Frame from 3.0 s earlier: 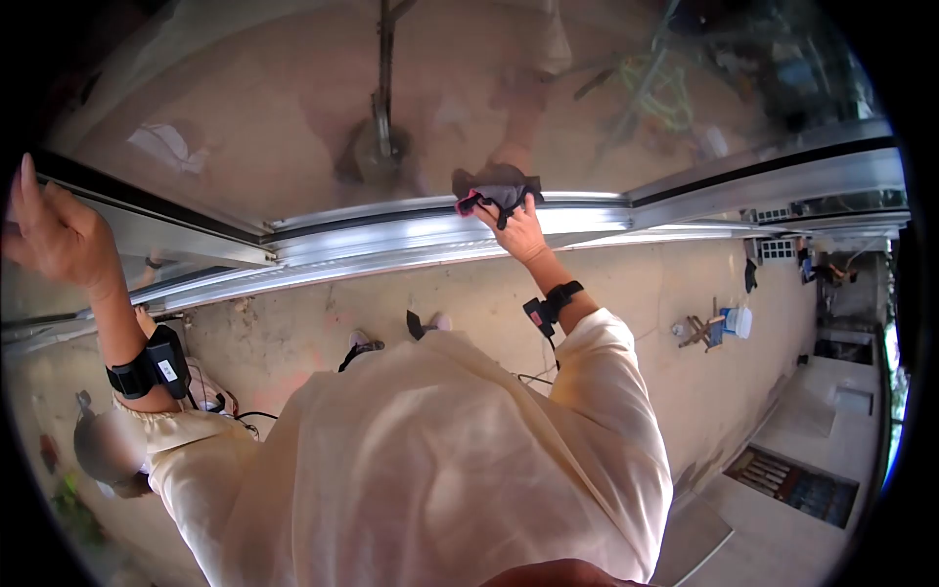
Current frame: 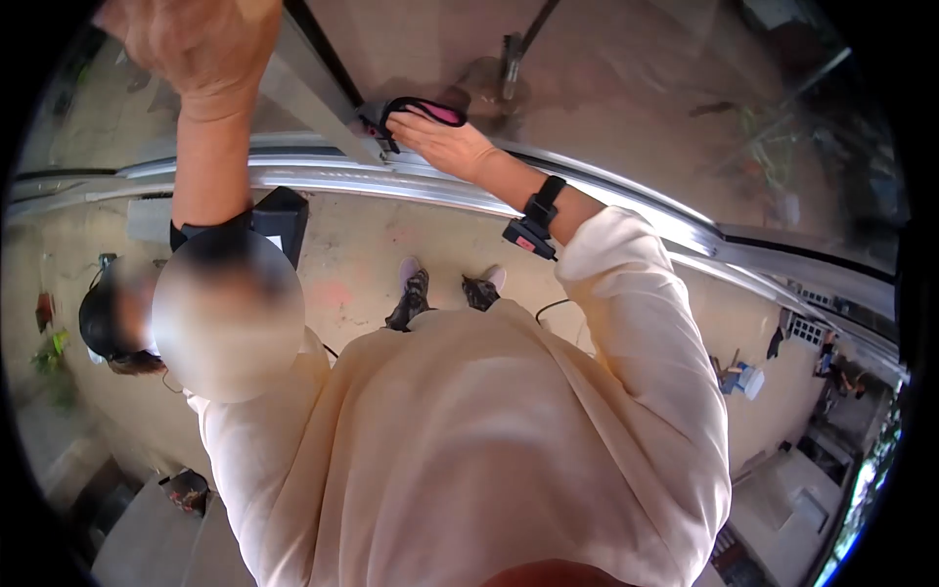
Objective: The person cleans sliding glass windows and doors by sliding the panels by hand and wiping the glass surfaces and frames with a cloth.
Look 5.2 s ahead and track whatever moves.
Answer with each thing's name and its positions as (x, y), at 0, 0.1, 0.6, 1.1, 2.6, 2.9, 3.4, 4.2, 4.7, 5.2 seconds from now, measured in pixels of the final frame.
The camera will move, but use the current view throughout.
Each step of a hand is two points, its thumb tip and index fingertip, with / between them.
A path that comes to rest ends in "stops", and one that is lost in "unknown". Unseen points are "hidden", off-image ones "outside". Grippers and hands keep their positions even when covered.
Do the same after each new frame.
gray and pink cleaning cloth: (417, 116) (425, 130) (616, 201) (682, 238) (500, 183) (416, 164) (633, 221) (648, 260) (685, 289) (748, 308)
right hand: (424, 142)/(395, 126) (432, 152)/(404, 138) (619, 227)/(611, 210) (687, 233)/(699, 231) (493, 186)/(524, 175) (426, 196)/(413, 170) (629, 251)/(626, 226) (661, 272)/(655, 260) (686, 323)/(673, 306) (751, 316)/(750, 300)

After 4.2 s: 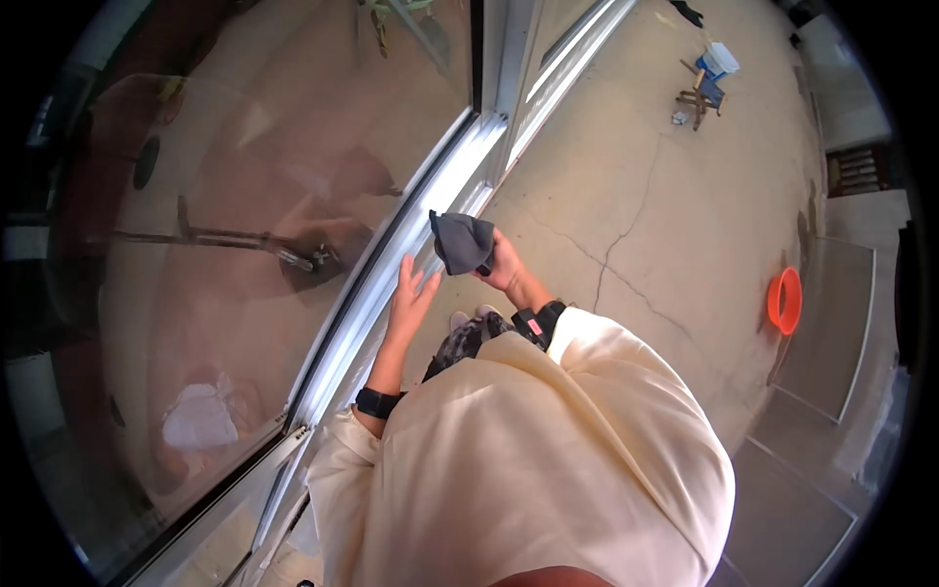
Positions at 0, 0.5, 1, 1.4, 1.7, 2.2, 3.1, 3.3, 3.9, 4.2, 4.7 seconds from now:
gray and pink cleaning cloth: (462, 242) (495, 226) (577, 104) outside (546, 37) outside outside hidden hidden hidden hidden
left hand: (431, 276)/(411, 257) (482, 224)/(483, 217) (543, 166)/(539, 127) (529, 98)/(494, 54) (530, 77)/(500, 30) (510, 52)/(480, 15) (549, 18)/(516, 14) (547, 17)/(519, 20) (550, 12)/(531, 22) (543, 18)/(519, 21) (545, 15)/(505, 16)
right hand: (483, 227)/(466, 231) (548, 225)/(529, 225) (589, 103)/(569, 95) outside (539, 50)/(556, 19) outside outside unknown

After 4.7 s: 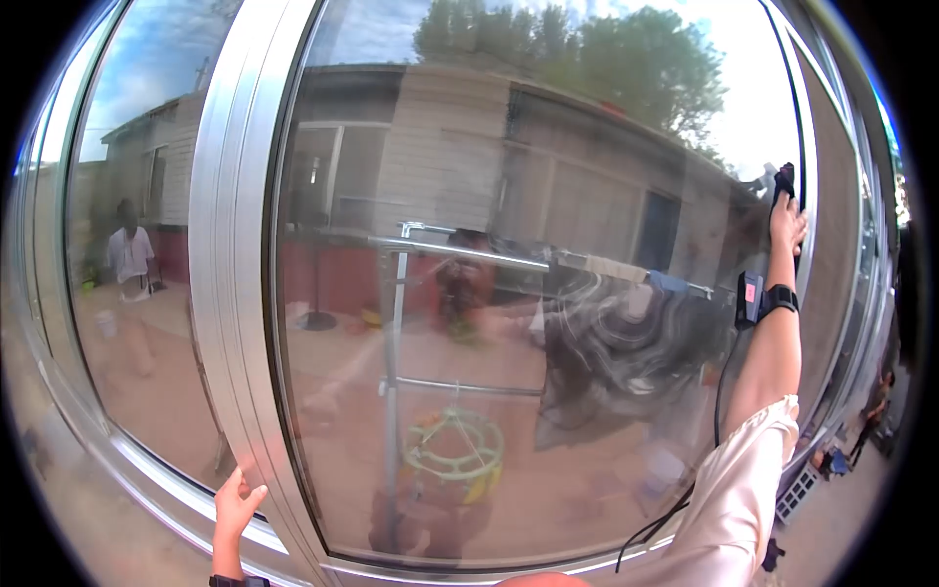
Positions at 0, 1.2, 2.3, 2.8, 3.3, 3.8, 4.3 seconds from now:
gray and pink cleaning cloth: (784, 185) hidden (712, 15) outside (677, 22) (798, 112) (734, 65)

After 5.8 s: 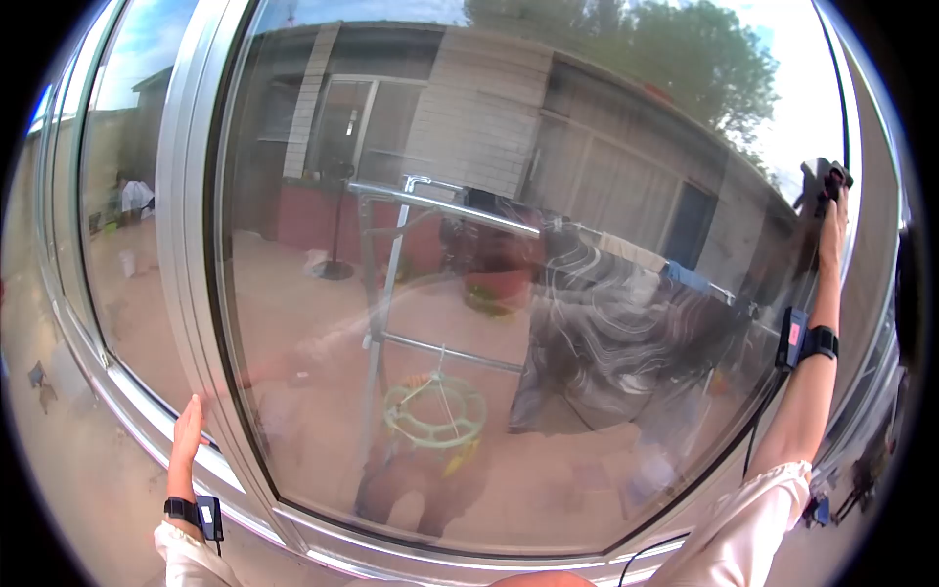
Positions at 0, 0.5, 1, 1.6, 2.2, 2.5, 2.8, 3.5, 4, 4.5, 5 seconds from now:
gray and pink cleaning cloth: (830, 182) (494, 33) (256, 180) (822, 274) outside (261, 16) (225, 324) outside (353, 469) (706, 73) (544, 500)
left hand: (194, 397)/(198, 399) (197, 404)/(200, 417) (197, 405)/(203, 415) (195, 400)/(202, 407) (200, 406)/(197, 413) (201, 411)/(197, 414) (203, 414)/(198, 414) (204, 415)/(201, 415) (203, 415)/(204, 416) (197, 404)/(202, 398) (195, 400)/(197, 396)
right hand: (833, 199)/(840, 181) (501, 82)/(489, 12) (267, 217)/(244, 163) (818, 290)/(830, 271) (354, 16)/outside (264, 24)/outside (239, 358)/(211, 312) outside (367, 486)/(334, 459) (708, 83)/(704, 27) (530, 512)/(530, 490)

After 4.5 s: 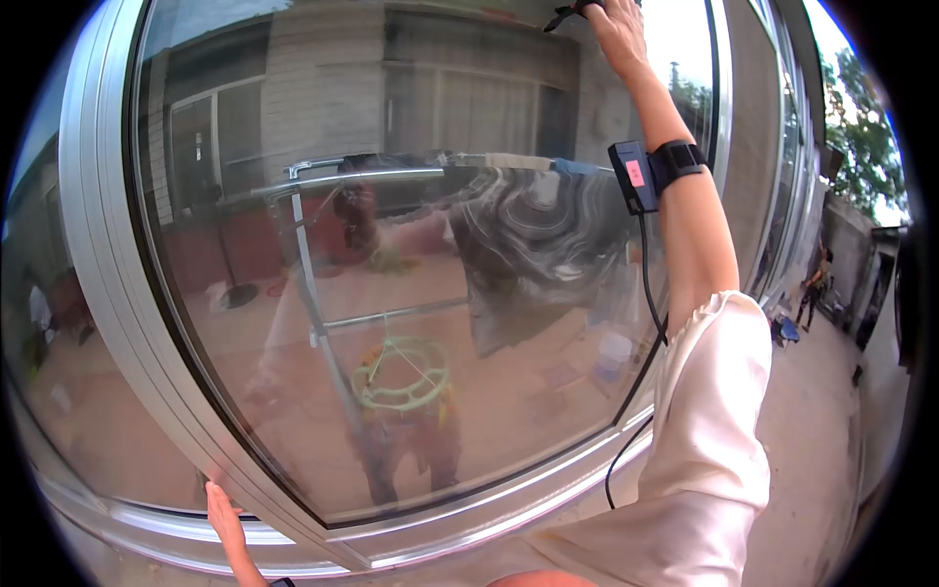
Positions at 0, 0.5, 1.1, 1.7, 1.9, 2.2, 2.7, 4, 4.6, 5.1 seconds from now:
gray and pink cleaning cloth: (587, 7) (554, 392) (682, 64) (683, 203) (684, 197) (687, 188) (623, 320) (618, 390) (316, 434) (454, 439)
left hand: (213, 486)/(211, 478) (208, 484)/(204, 479) (201, 483)/(199, 479) (196, 477)/(194, 477) (194, 479)/(194, 480) (195, 479)/(194, 480) (213, 484)/(212, 481) (204, 477)/(211, 481) (230, 487)/(237, 486) (208, 481)/(216, 479)
right hand: (589, 15)/outside (547, 408)/(539, 389) (683, 79)/(686, 50) (679, 218)/(689, 187) (695, 98)/(698, 76) (684, 191)/(692, 167) (613, 320)/(636, 309) (615, 385)/(624, 382) (303, 447)/(307, 421) (432, 447)/(451, 425)

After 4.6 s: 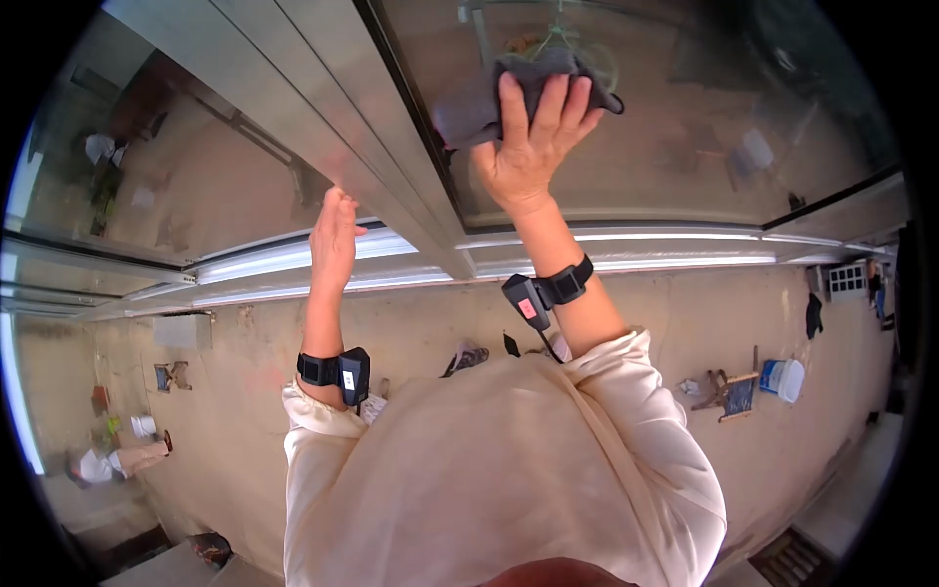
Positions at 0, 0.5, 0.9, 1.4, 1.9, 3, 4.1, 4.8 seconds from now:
gray and pink cleaning cloth: (516, 100) (676, 161) (798, 211) (727, 209) (472, 224) (755, 219) (506, 147) (617, 309)
left hand: (342, 196)/(350, 191) (306, 195)/(316, 189) (296, 197)/(306, 192) (317, 197)/(326, 191) (332, 201)/(338, 189) (309, 196)/(314, 196) (362, 214)/(373, 193) (589, 304)/(589, 286)
right hand: (483, 120)/(509, 76) (647, 160)/(680, 143) (791, 203)/(794, 204) (730, 195)/(727, 197) (499, 209)/(483, 203) (741, 203)/(732, 195) (562, 154)/(540, 141) (653, 306)/(628, 294)

